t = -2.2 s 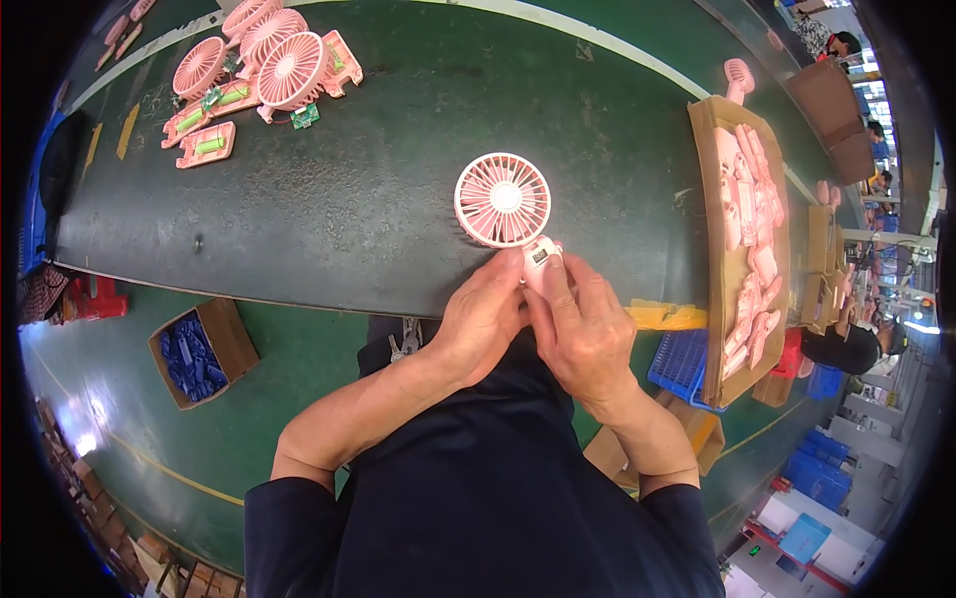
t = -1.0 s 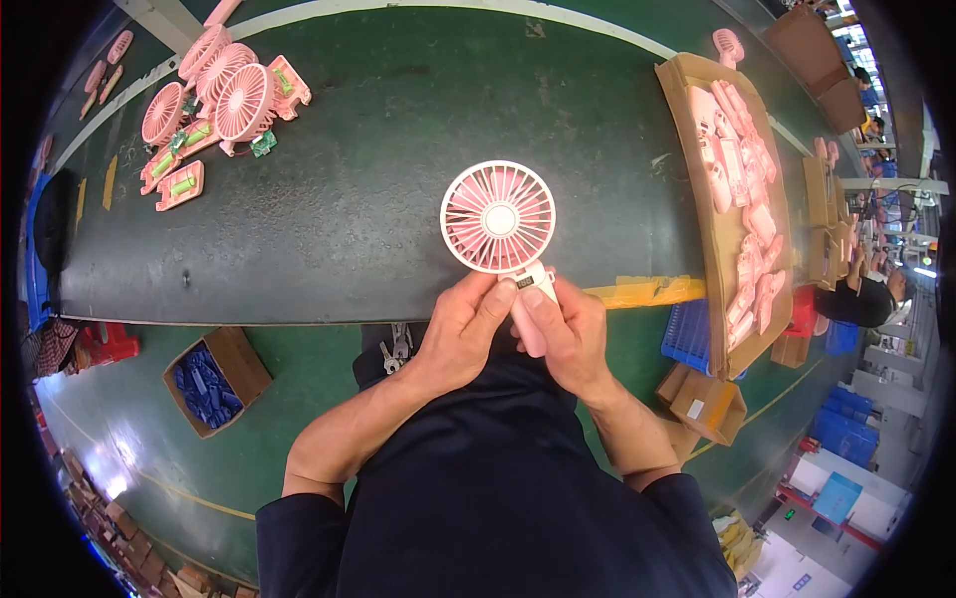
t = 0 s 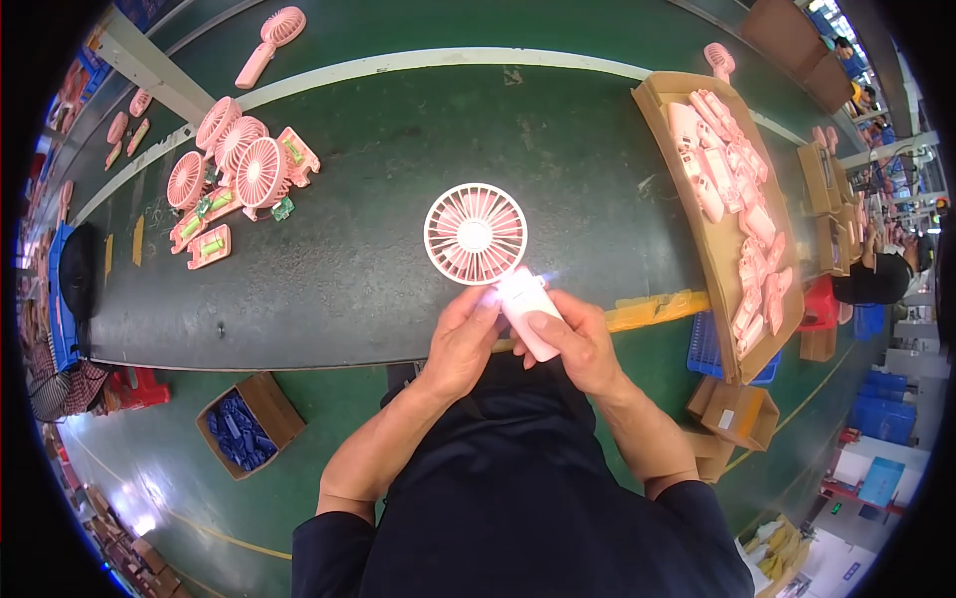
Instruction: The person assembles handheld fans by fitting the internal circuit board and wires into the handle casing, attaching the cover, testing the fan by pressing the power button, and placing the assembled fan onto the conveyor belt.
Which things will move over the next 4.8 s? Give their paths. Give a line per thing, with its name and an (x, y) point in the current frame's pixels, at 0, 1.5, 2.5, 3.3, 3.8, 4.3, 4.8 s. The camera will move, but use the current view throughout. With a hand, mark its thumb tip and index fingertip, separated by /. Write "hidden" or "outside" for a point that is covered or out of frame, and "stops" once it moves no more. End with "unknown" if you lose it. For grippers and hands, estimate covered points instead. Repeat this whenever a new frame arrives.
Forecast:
pink handheld fan: (493, 262) (631, 76) stops
pink handheld fan with wired handle casing: (266, 170) (266, 170) (380, 234) (556, 227) (599, 233) (572, 311) (527, 290)
left hand: (484, 289)/(517, 271) (461, 308)/(462, 276) (420, 258)/(291, 167) (483, 319)/(454, 242) (504, 334)/(506, 303) (503, 318)/(498, 277) (520, 321)/(532, 315)
right hand: (534, 315)/(517, 317) (495, 280)/(495, 234) (478, 303)/(503, 238) (576, 229)/(551, 191) (629, 244)/(589, 199) (574, 340)/(584, 268) (539, 290)/(538, 256)

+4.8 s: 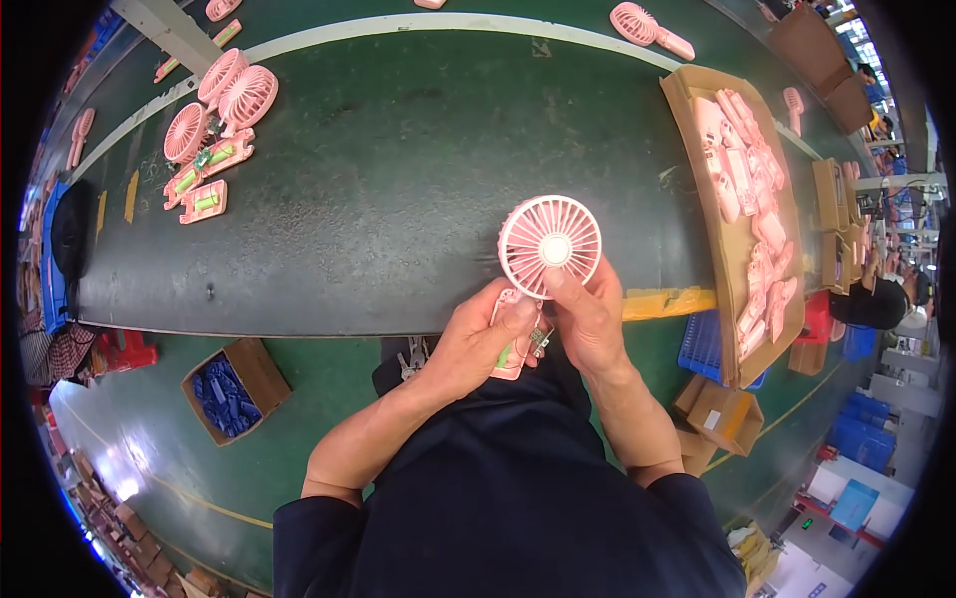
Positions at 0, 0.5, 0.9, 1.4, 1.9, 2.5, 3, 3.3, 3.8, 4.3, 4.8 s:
pink handheld fan with wired handle casing: (541, 269) (513, 267) (506, 260) (504, 259) (515, 259) (523, 261) (516, 259) (502, 240) (490, 234) stops
left hand: (530, 301)/(541, 296) (498, 295)/(522, 297) (492, 288)/(517, 291) (509, 296)/(532, 285) (503, 287)/(530, 290) (512, 284)/(541, 291) (513, 284)/(538, 287) (509, 276)/(533, 270) (501, 268)/(525, 261) unknown
right hand: (554, 270)/(554, 235) (539, 287)/(553, 228) (549, 335)/(528, 311) (541, 335)/(539, 324) (540, 322)/(540, 310) (549, 309)/(552, 300) (543, 309)/(541, 297) (527, 318)/(540, 298) (528, 317)/(523, 297) (529, 317)/(515, 294) (524, 302)/(530, 287)

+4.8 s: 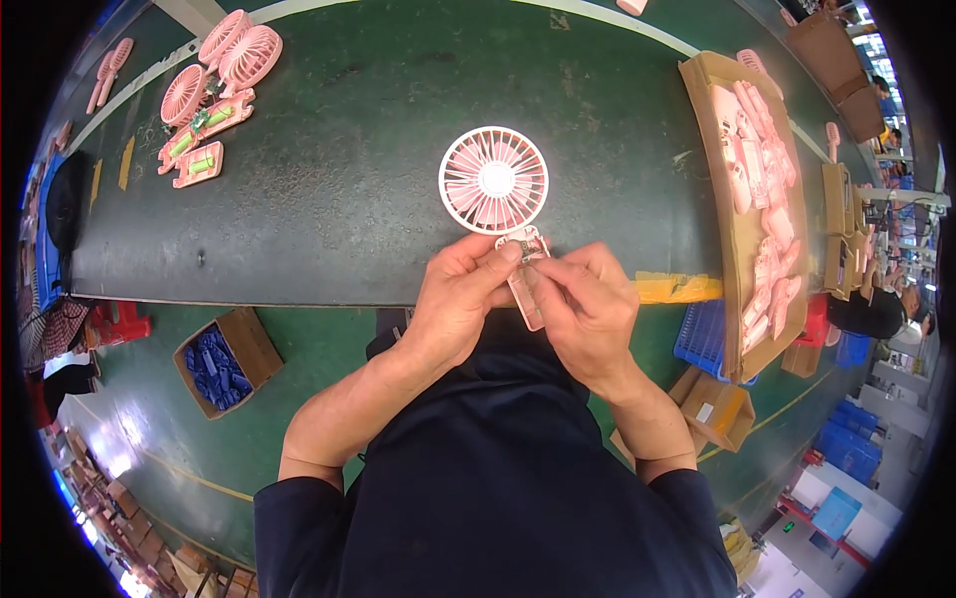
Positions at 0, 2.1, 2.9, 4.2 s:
pink handle cover: hidden (728, 175) (606, 194) (592, 221)
left hand: (510, 243)/(535, 237) (493, 223)/(518, 222) (511, 236)/(537, 236) (475, 216)/(535, 210)
right hand: (531, 277)/(538, 262) (715, 190)/(740, 161) (563, 287)/(550, 276) (589, 244)/(612, 211)

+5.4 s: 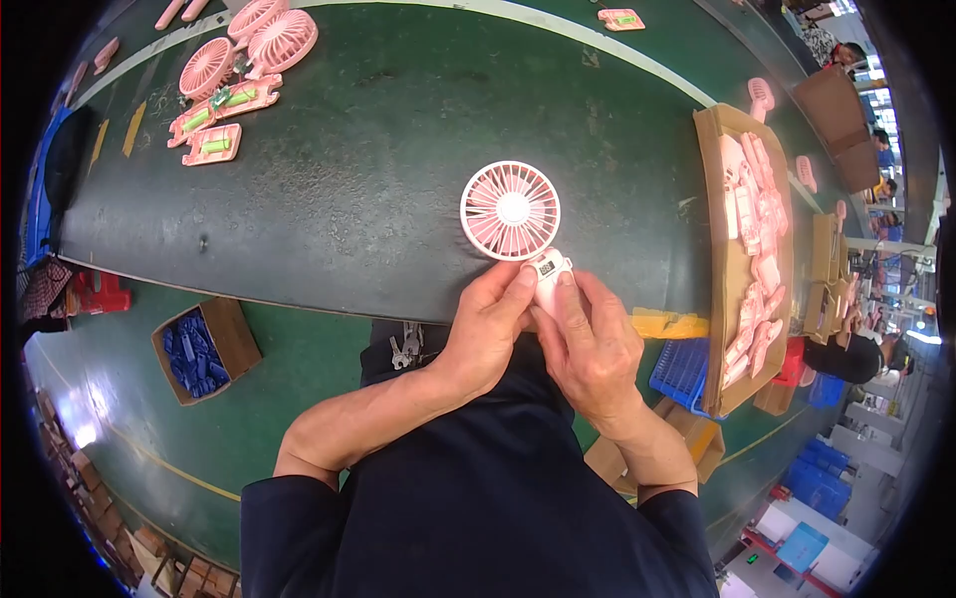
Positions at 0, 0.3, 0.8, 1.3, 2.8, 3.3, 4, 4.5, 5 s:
pink handheld fan with wired handle casing: (523, 233) (528, 237) (536, 240) (539, 257) (502, 184) (515, 9) (547, 26) (566, 18) outside
pink handle cover: (554, 286) (561, 289) (562, 293) (551, 323) (545, 243) (548, 24) (578, 53) (589, 40) outside
left hand: (525, 268)/(553, 258) (535, 278)/(558, 261) (548, 286)/(563, 271) (533, 298)/(553, 273) (500, 258)/(513, 223) (476, 297)/(491, 280) (497, 310)/(511, 295) (618, 80)/(630, 50) (544, 18)/outside
right hand: (546, 311)/(566, 273) (551, 318)/(574, 278) (554, 318)/(573, 282) (552, 323)/(543, 325) (570, 244)/(536, 243) (561, 3)/(579, 8) (616, 23)/(643, 33) (615, 34)/(633, 39) (639, 26)/(645, 32)

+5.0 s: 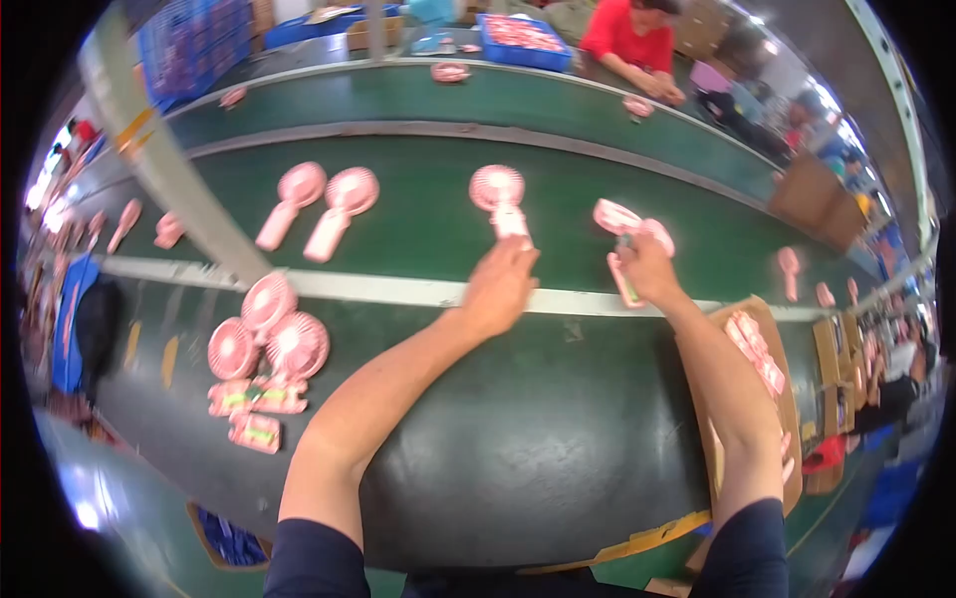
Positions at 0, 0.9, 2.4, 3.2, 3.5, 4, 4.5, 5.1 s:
pink handheld fan with wired handle casing: (503, 203) (685, 438) stops
pink handle cover: (512, 229) (688, 457) stops
pink handheld fan with wired handle casing: (618, 227) (420, 396) (296, 444) stops
pink handheld fan with wired handle casing: (657, 238) (511, 466) (583, 574) (648, 540) (669, 552) (617, 559) outside (582, 559)
left hand: (529, 278)/(529, 248) (463, 404)/(441, 349) (531, 531)/(539, 475) (584, 555)/(599, 501) outside/(601, 572) outside/(581, 587) (544, 545)/(541, 533) (562, 566)/(561, 547)
right hand: (619, 249)/(625, 249) (543, 497)/(545, 474) (569, 547)/(610, 515) (653, 540)/(631, 498) (700, 557)/(658, 492) (625, 555)/(613, 483) outside/(603, 546) (585, 546)/(588, 513)

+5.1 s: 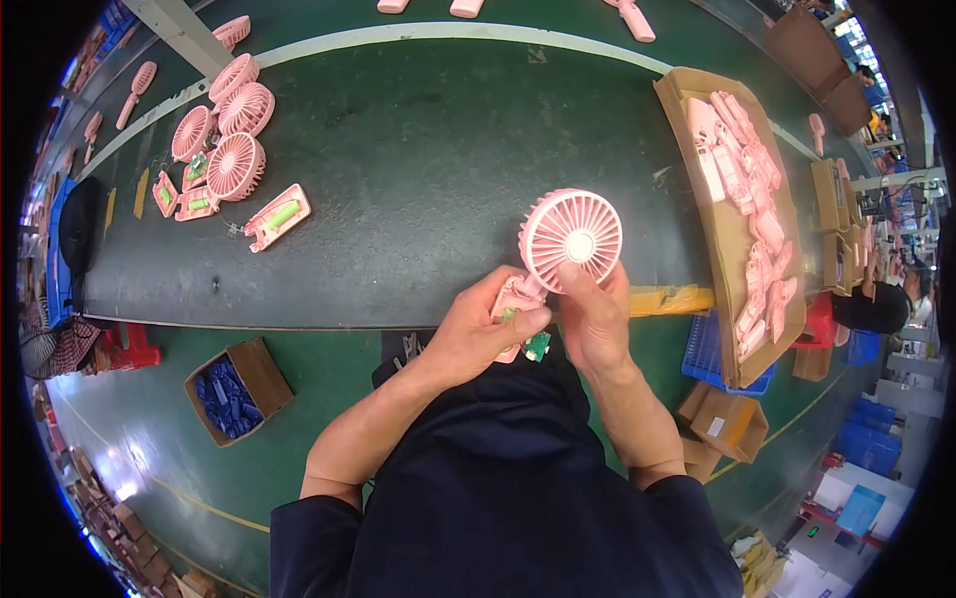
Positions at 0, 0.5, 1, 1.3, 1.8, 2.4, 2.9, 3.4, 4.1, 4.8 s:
pink handheld fan with wired handle casing: (559, 259) (542, 264) (487, 244) (502, 252) (513, 257) (523, 265) (524, 266) (510, 259) stops
left hand: (540, 309)/(540, 290) (525, 294)/(542, 302) (489, 274)/(511, 280) (495, 280)/(517, 287) (500, 279)/(521, 291) (513, 292)/(519, 306) (513, 296)/(521, 301) (512, 293)/(528, 290) (512, 288)/(535, 291) (492, 280)/(525, 284)
right hand: (564, 263)/(566, 229) (545, 269)/(550, 231) (548, 307)/(571, 258) (547, 333)/(540, 304) (558, 343)/(529, 321) (543, 356)/(535, 332) (545, 339)/(527, 323) (553, 313)/(544, 310) (543, 326)/(536, 318) (533, 313)/(533, 303)

